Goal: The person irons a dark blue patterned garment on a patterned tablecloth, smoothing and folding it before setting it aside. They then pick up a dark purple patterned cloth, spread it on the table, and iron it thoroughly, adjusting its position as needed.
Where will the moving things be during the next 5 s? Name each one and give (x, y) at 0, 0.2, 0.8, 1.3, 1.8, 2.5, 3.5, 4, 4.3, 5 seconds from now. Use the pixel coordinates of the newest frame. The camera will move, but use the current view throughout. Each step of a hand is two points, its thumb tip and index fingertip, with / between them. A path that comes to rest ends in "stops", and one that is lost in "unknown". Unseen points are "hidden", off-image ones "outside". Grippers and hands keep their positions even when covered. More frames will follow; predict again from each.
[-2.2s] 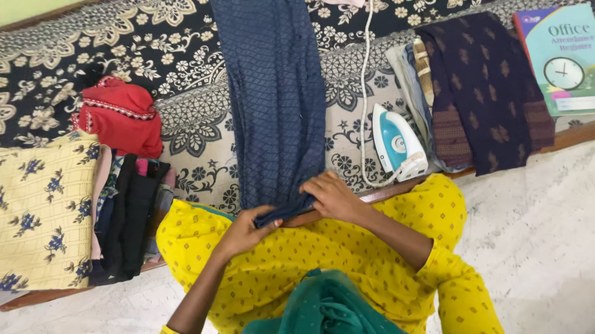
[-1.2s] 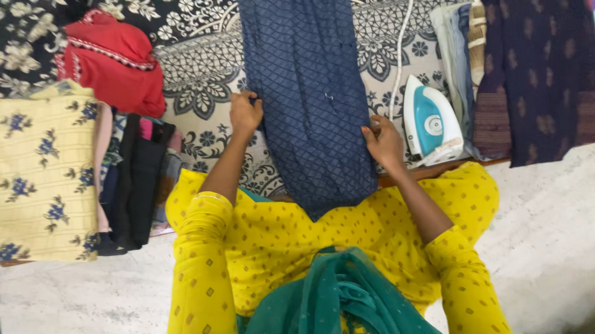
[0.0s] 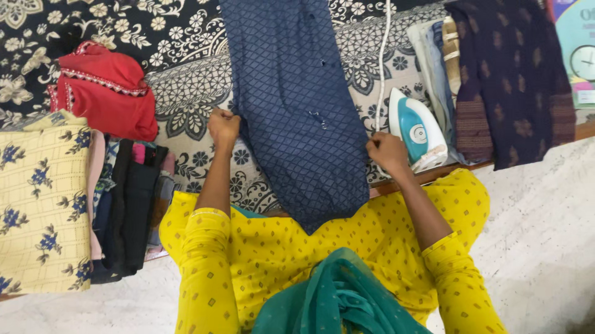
dark blue patterned garment: (292, 100) (291, 98) (298, 91) (300, 94) (301, 88) (294, 87) (293, 86) (301, 86) (301, 80) (298, 82)
white and teal electric iron: (416, 131) (416, 131) (416, 131) (415, 126) (324, 149) (299, 65) (283, 42) (326, 113) (333, 102) (364, 44)
left hand: (237, 117)/(229, 116) (238, 120)/(230, 114) (243, 120)/(236, 109) (271, 126)/(267, 113) (345, 208)/(342, 191) (348, 212)/(349, 210) (346, 209)/(345, 204) (319, 159)/(312, 143) (315, 161)/(309, 143) (318, 152)/(307, 145)
right hand: (367, 142)/(372, 144) (360, 140)/(367, 135) (379, 131)/(381, 125) (426, 124)/(443, 107) (338, 152)/(335, 132) (298, 56)/(295, 37) (279, 25)/(284, 11) (327, 108)/(330, 92) (338, 96)/(343, 79) (369, 25)/(379, 13)

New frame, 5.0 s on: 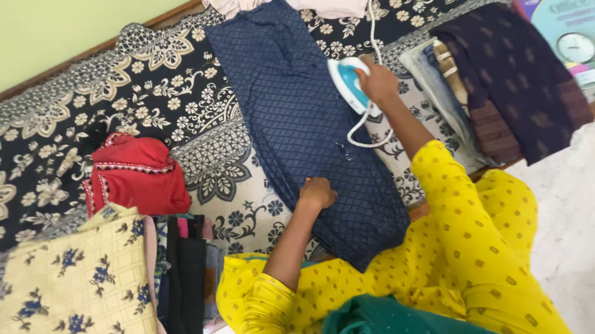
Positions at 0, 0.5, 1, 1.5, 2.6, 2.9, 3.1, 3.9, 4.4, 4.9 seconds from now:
dark blue patterned garment: (302, 132) (310, 137) (309, 141) (315, 151) (308, 169) (329, 198) (364, 210) (512, 278) (569, 257) (500, 144)
white and teal electric iron: (352, 85) (423, 107) (421, 114) stops
left hand: (336, 193)/(323, 187) (292, 167)/(279, 172) (272, 163)/(251, 163) (252, 151)/(262, 148) (263, 175)/(267, 174) (255, 185)/(257, 176) (235, 185)/(241, 180) unknown
right hand: (356, 70)/(362, 58) (405, 121)/(399, 104) (362, 158)/(373, 138) (388, 166)/(376, 152) (350, 170)/(338, 172) (391, 153)/(376, 151) (479, 107)/(472, 107) outside outside outside

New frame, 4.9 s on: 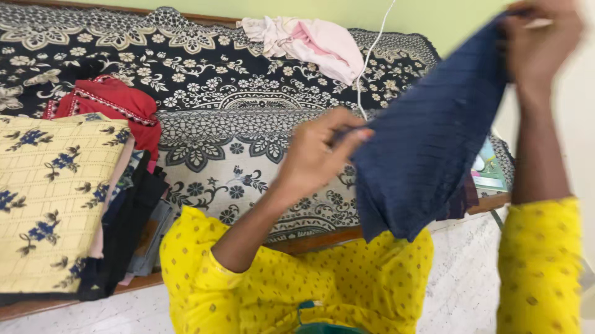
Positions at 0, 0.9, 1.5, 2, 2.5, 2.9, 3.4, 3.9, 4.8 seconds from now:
dark blue patterned garment: (428, 144) (280, 166) (270, 160) (273, 155) (279, 164) (265, 165) (261, 169) (269, 159) (271, 159)
white and teal electric iron: (379, 158) (379, 158) (366, 156) (322, 176) (355, 166) (320, 193) (331, 167) (301, 215) (317, 179)
left hand: (362, 137)/(364, 133) (278, 154)/(276, 145) (301, 228)/(298, 204) (307, 233)/(304, 209) (309, 224)/(305, 206) (297, 236)/(288, 223) (297, 233)/(292, 222) (277, 180)/(275, 183) (320, 224)/(313, 214)
right hand: (516, 33)/(515, 16) (344, 184)/(346, 174) (372, 162)/(381, 150) (336, 179)/(336, 165) (369, 166)/(372, 157) (338, 199)/(336, 186) (339, 166)/(343, 154) (316, 226)/(308, 212) (327, 171)/(326, 162)

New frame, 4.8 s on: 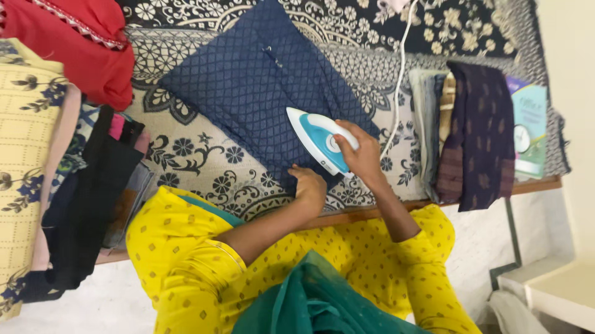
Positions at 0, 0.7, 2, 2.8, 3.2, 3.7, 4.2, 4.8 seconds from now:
dark blue patterned garment: (270, 93) (268, 92) (266, 97) (270, 98) (277, 109) (263, 102) (262, 97) (268, 96)
white and teal electric iron: (321, 140) (283, 113) (307, 93) (346, 101) (401, 146) stops
left hand: (311, 187)/(305, 172) (314, 194)/(313, 178) (314, 193)/(313, 175) (315, 185)/(313, 169) (313, 202)/(315, 191) (302, 211)/(311, 198) (299, 195)/(308, 185) (294, 184)/(310, 171)
right hand: (337, 135)/(339, 121) (297, 105)/(301, 94) (318, 83)/(325, 74) (359, 91)/(367, 85) (418, 141)/(429, 131) (346, 137)/(367, 119) (322, 141)/(337, 140) (324, 143)/(339, 136)

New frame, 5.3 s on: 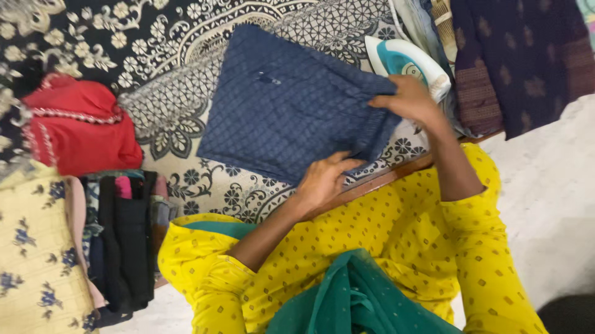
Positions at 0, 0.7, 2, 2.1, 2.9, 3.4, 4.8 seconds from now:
dark blue patterned garment: (293, 107) (292, 103) (300, 122) (297, 128) (291, 130) (292, 135) (289, 136)
left hand: (339, 175)/(361, 161) (260, 139)/(236, 101) (315, 179)/(319, 170) (314, 182)/(315, 175) (281, 119)/(262, 113) (266, 115)/(254, 116) (296, 88)/(295, 75)
right hand: (374, 107)/(379, 96) (291, 56)/(309, 22) (384, 89)/(388, 93) (394, 90)/(395, 89) (332, 125)/(329, 111) (331, 129)/(329, 104) (335, 135)/(332, 110)

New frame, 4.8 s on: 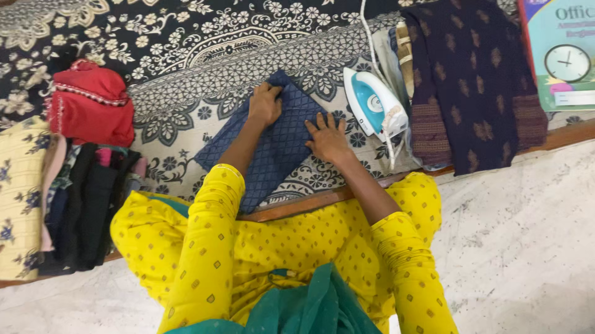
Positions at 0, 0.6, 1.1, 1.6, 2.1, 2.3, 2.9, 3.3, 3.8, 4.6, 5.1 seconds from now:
white and teal electric iron: (374, 103) (374, 103) (374, 103) (350, 97) (260, 153) (272, 136) (317, 112) (245, 175) (276, 134) (287, 135) (251, 171)
left hand: (279, 100)/(280, 89) (277, 77)/(270, 75) (292, 117)/(286, 92) (269, 184)/(249, 146) (266, 193)/(234, 148) (266, 194)/(235, 149) (249, 170)/(230, 139) (214, 144)/(207, 128) (219, 148)/(210, 138) (224, 143)/(210, 139) (220, 150)/(216, 143)
right hand: (307, 143)/(307, 121) (303, 141)/(303, 119) (307, 137)/(309, 121) (356, 89)/(361, 75) (268, 159)/(257, 147) (280, 140)/(273, 127) (318, 113)/(319, 98) (253, 184)/(242, 168) (283, 139)/(282, 122) (294, 132)/(296, 116) (251, 178)/(245, 161)

